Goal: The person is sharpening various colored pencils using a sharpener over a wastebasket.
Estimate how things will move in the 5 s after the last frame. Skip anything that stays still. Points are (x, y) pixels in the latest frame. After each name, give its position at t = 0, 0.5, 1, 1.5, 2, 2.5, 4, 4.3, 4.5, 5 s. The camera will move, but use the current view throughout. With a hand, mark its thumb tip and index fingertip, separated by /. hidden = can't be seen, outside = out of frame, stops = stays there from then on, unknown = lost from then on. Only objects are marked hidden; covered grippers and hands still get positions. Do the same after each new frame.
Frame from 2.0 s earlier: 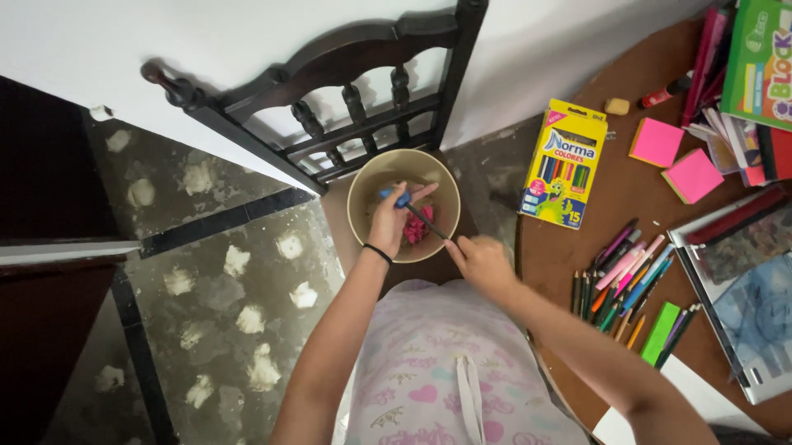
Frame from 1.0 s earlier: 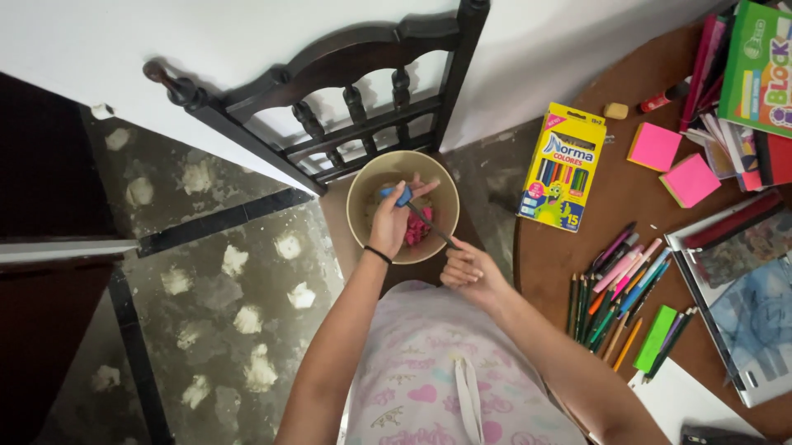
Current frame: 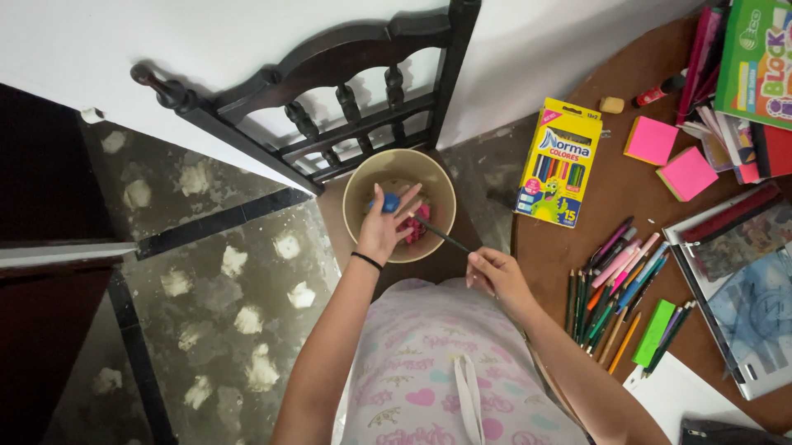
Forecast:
dark green colored pencil: (444, 237) (440, 232) (438, 232) (435, 235) (433, 235) (433, 234) (431, 234) stops
left hand: (376, 185)/(408, 185) (380, 185)/(415, 185) (400, 190)/(419, 192) (393, 194)/(415, 197) (396, 194)/(414, 193) (395, 190)/(419, 192) stops
right hand: (474, 255)/(472, 270) (461, 255)/(476, 258) (453, 250)/(474, 257) (448, 254)/(459, 262) (455, 244)/(466, 263) (445, 249)/(464, 251) (443, 253)/(449, 249) (446, 251)/(459, 250) (443, 244)/(453, 254) (438, 243)/(443, 246)

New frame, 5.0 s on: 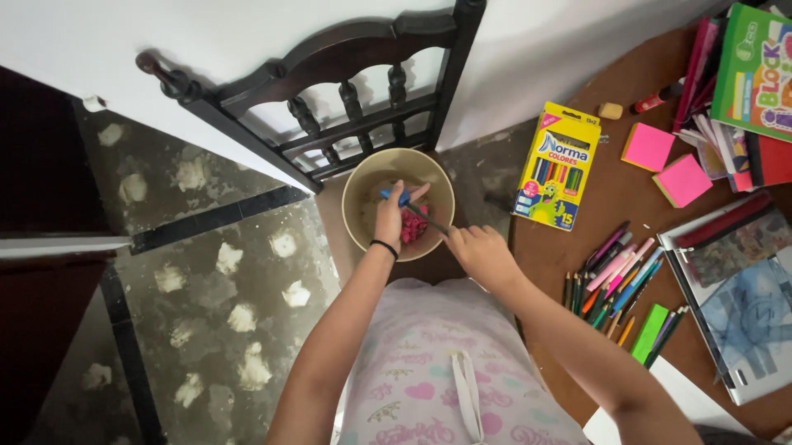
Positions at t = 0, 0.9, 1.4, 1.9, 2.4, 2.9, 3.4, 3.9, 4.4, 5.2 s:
blue pencil sharpener: (397, 197) (401, 188) (401, 186) (393, 209) (402, 209) (403, 209) (398, 201) (398, 206) (392, 199) (399, 212)
dark green colored pencil: (434, 224) (444, 230) (444, 229) (456, 237) (475, 228) (445, 222) (447, 216) (446, 216) (436, 219) (462, 211)
left hand: (398, 182)/(417, 189) (395, 173)/(420, 172) (393, 174)/(415, 174) (409, 209)/(387, 203) (413, 216)/(400, 206) (410, 216)/(409, 204) (403, 210)/(402, 198) (400, 214)/(404, 200) (394, 208)/(400, 193) (398, 223)/(396, 198)
right hand: (441, 239)/(446, 243) (455, 239)/(455, 255) (463, 233)/(458, 260) (475, 255)/(466, 273) (488, 249)/(482, 238) (475, 239)/(463, 221) (479, 235)/(467, 218) (477, 238)/(459, 216) (475, 239)/(453, 215) (482, 227)/(484, 221)

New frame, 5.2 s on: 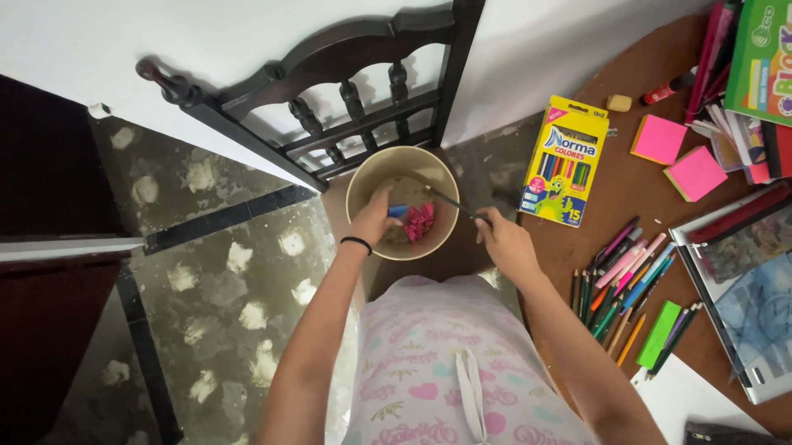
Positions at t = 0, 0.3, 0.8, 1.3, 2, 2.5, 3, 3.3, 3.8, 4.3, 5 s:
blue pencil sharpener: (396, 211) (395, 224) (395, 243) (393, 184) (403, 182) (403, 186) (406, 185) (391, 179) (394, 186) (402, 217) hidden
dark green colored pencil: (458, 206) (464, 214) (457, 209) (463, 223) (463, 221) (428, 199) (425, 202) (436, 199) (440, 182) (407, 176) (415, 234)
beige wastebasket: (402, 203) (402, 203) (402, 203) (402, 203) (402, 203) (402, 203) (402, 203) (402, 203) (402, 203) (402, 203) (423, 225)
left hand: (396, 222)/(393, 197) (391, 238)/(395, 230) (390, 244)/(396, 234) (381, 183)/(394, 175) (392, 181)/(400, 171) (394, 187)/(398, 176) (396, 186)/(399, 176) (379, 182)/(387, 170) (383, 188)/(388, 171) (400, 224)/(376, 178) (376, 238)/(373, 213)
right hand: (479, 222)/(481, 216) (482, 228)/(483, 222) (461, 232)/(467, 225) (471, 240)/(464, 227) (468, 223)/(462, 222) (411, 194)/(418, 179) (415, 195)/(417, 188) (420, 194)/(421, 184) (420, 194)/(416, 192) (410, 227)/(396, 203) (414, 241)/(407, 221)

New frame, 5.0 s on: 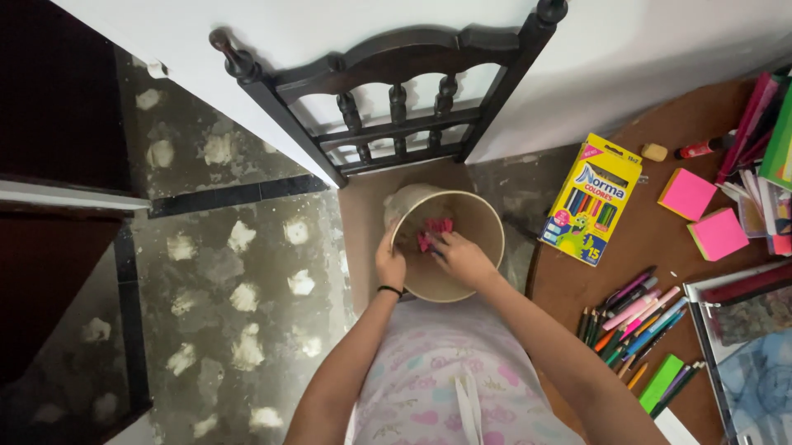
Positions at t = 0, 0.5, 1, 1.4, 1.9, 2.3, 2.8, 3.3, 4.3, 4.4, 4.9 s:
blue pencil sharpener: hidden hidden hidden hidden (444, 245) (473, 243) (467, 246) (464, 246) (456, 251) stops
dark green colored pencil: (436, 250) (456, 244) (451, 248) (445, 252) (445, 220) (437, 218) (441, 222) hidden hidden hidden hidden
beige wastebasket: (445, 242) (452, 248) (449, 247) (442, 246) (447, 235) (445, 211) (443, 221) stops
left hand: (393, 245)/(395, 220) (399, 251)/(407, 222) (396, 249)/(406, 222) (393, 246)/(402, 217) (393, 228)/(398, 204) (400, 213)/(387, 195) (467, 257)/(456, 239) (461, 255)/(455, 247) (438, 247)/(451, 242) (438, 249)/(448, 243) (437, 253)/(444, 249)
right hand: (434, 257)/(430, 235) (447, 273)/(453, 269) (443, 270)/(447, 266) (442, 268)/(442, 259) (447, 240)/(440, 237) (482, 235)/(456, 228) (478, 234)/(451, 223) (472, 235)/(447, 227) (458, 236)/(460, 247) (458, 236)/(458, 247) (452, 241)/(456, 251)

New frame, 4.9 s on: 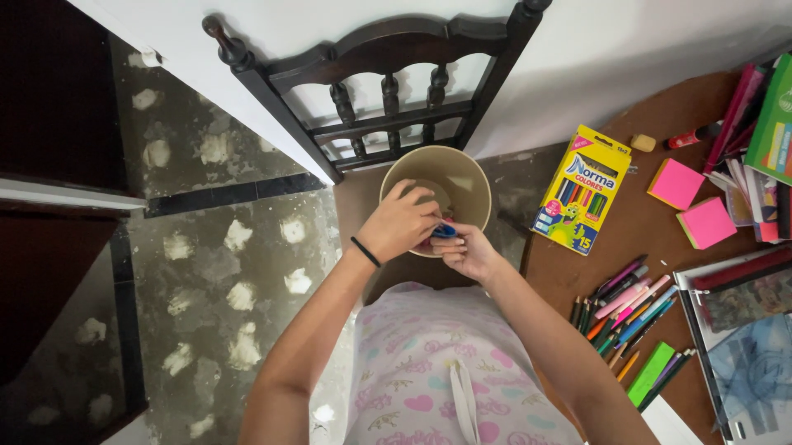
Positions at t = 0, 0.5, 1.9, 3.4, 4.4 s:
blue pencil sharpener: (444, 230) (439, 231) (441, 228) (444, 219) (458, 212)
left hand: (429, 230)/(435, 226) (426, 224)/(428, 227) (431, 219)/(431, 218) (438, 219)/(432, 215) (432, 213)/(427, 188)
right hand: (444, 222)/(448, 230) (441, 222)/(440, 229) (441, 218)/(449, 228) (446, 207)/(447, 218) (467, 200)/(443, 197)

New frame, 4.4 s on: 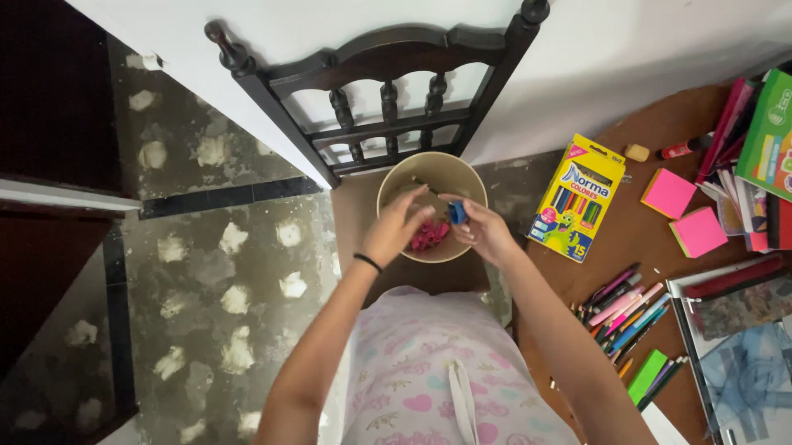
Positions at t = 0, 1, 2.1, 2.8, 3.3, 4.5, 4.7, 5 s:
blue pencil sharpener: (457, 213) (418, 215) (414, 181) (422, 181) (420, 177) (466, 199) (466, 213) (455, 218)
dark green colored pencil: (433, 192) (442, 208) (447, 206) (446, 204) (440, 199) (406, 238) (407, 237) (399, 210)
left hand: (431, 213)/(426, 188) (427, 229)/(421, 204) (424, 170)/(435, 175) (433, 170)/(447, 180) (430, 165)/(438, 176) (435, 211)/(425, 234) (432, 228)/(427, 241) (421, 220)/(426, 213)
right hand: (465, 201)/(442, 198) (449, 241)/(451, 224) (460, 232)/(465, 214) (454, 219)/(463, 211) (451, 218)/(456, 218) (467, 207)/(468, 191) (467, 221)/(467, 206) (456, 212)/(456, 217)

